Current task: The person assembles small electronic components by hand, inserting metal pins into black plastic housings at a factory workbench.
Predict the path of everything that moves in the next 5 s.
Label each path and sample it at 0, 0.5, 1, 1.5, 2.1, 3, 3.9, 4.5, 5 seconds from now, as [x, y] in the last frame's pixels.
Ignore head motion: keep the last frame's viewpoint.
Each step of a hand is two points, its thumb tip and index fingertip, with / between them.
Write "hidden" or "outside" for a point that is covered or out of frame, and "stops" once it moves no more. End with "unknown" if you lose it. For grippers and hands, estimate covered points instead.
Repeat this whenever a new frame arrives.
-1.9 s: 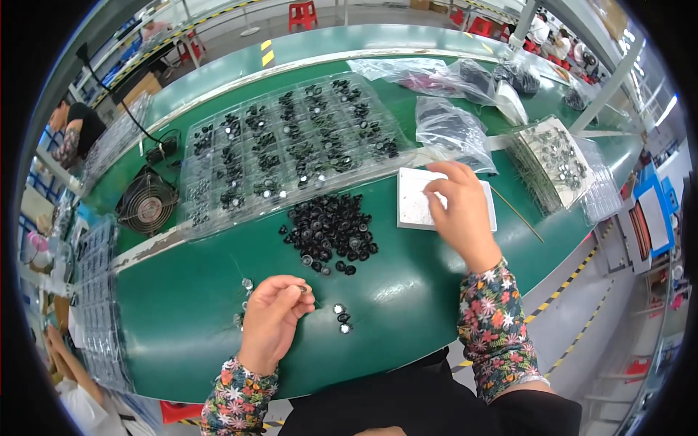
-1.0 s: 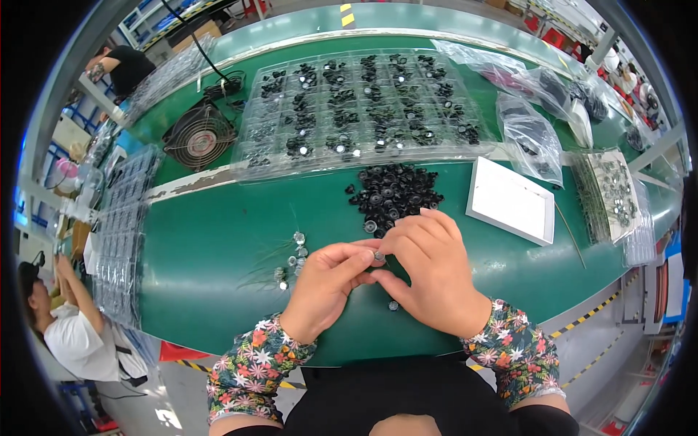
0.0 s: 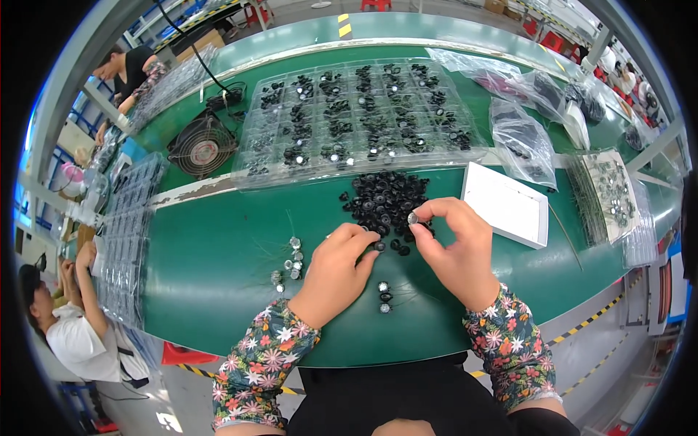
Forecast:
round silver component with thin wires: [412, 219] [403, 227] [385, 249] [384, 254] [381, 257] [378, 259] [377, 262] [378, 257] [378, 256]
black plastic housing: [378, 246] [377, 247] [370, 248] [376, 255] stops
left hand: [376, 253]/[381, 237] [382, 257]/[386, 238] [368, 257]/[374, 236] [370, 260]/[381, 242] [371, 263]/[379, 248] [374, 267]/[382, 251] [373, 271]/[381, 256] [372, 267]/[381, 249] [371, 267]/[380, 249]
right hand: [422, 227]/[428, 215] [412, 238]/[418, 224] [398, 258]/[399, 244] [395, 262]/[398, 250] [394, 263]/[397, 254] [397, 269]/[394, 253] [386, 266]/[392, 250] stops

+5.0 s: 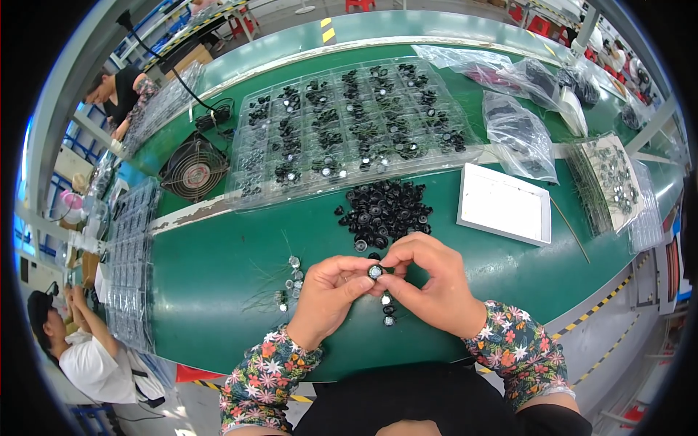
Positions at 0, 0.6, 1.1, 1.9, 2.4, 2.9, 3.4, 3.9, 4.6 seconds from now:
right hand: [389, 279]/[392, 262] [391, 279]/[395, 267] [396, 284]/[393, 273] [395, 292]/[387, 277] [391, 292]/[388, 277] [390, 292]/[390, 278] [387, 282]/[389, 261] [387, 279]/[390, 261] [393, 278]/[395, 267]

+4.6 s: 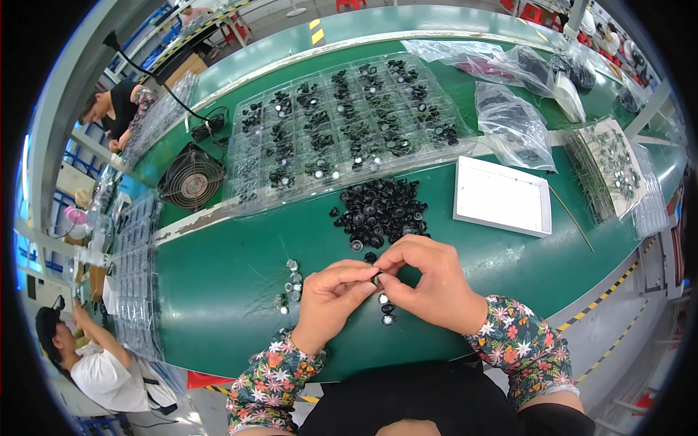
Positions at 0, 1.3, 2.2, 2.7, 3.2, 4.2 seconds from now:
round silver component with thin wires: [377, 280] [371, 269] stops
black plastic housing: [375, 280] [368, 269] stops
left hand: [375, 289]/[380, 271] [364, 279]/[369, 259] [362, 277]/[369, 260] [365, 277]/[373, 259] [366, 280]/[366, 260] [367, 280]/[366, 260]

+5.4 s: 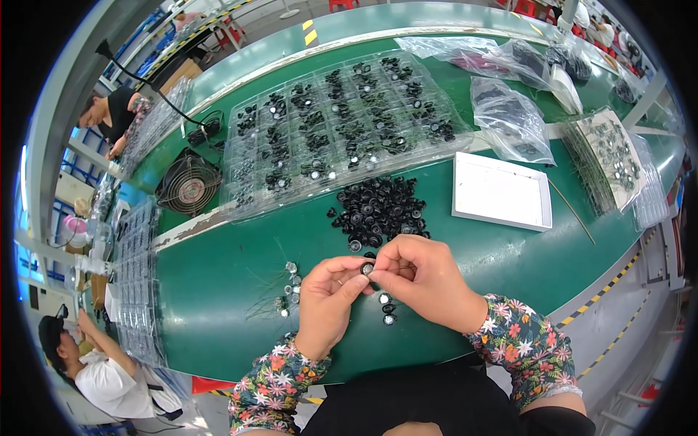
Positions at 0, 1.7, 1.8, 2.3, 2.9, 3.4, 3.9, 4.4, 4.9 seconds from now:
left hand: [366, 281]/[363, 261] [368, 279]/[375, 258] [368, 279]/[375, 259] [370, 279]/[380, 259] [371, 278]/[379, 258] [367, 276]/[374, 258] [364, 272]/[381, 260] [365, 278]/[377, 263] [364, 277]/[374, 261]

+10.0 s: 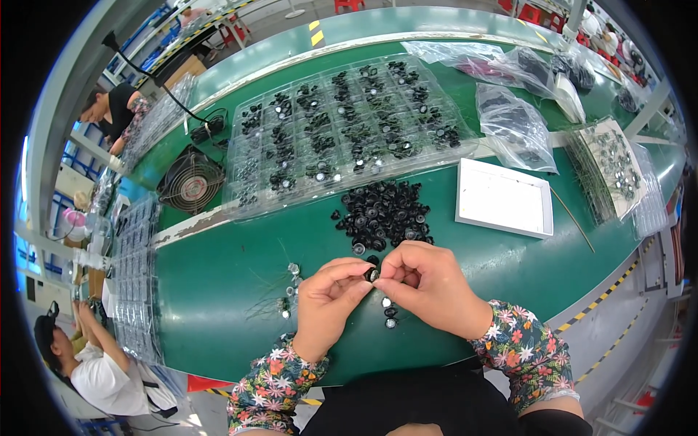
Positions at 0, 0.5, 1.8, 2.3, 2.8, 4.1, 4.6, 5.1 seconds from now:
round silver component with thin wires: [373, 276] [372, 274] [372, 271] [376, 273] hidden hidden [357, 258] [362, 267]
black plastic housing: [370, 275] [371, 274] [372, 272] [374, 273] [372, 273] [384, 267] [361, 259] [364, 268]
left hand: [372, 288]/[372, 266] [370, 288]/[372, 267] [365, 278]/[373, 263] [372, 282]/[376, 265] [375, 275]/[374, 269] [389, 272]/[391, 265] [362, 270]/[365, 246] [366, 279]/[364, 257]
right hand: [385, 283]/[393, 278] [384, 281]/[390, 271] [385, 276]/[389, 264] [388, 276]/[393, 265] [386, 275]/[391, 269] [395, 267]/[399, 264] [381, 264]/[379, 253] [390, 269]/[384, 265]

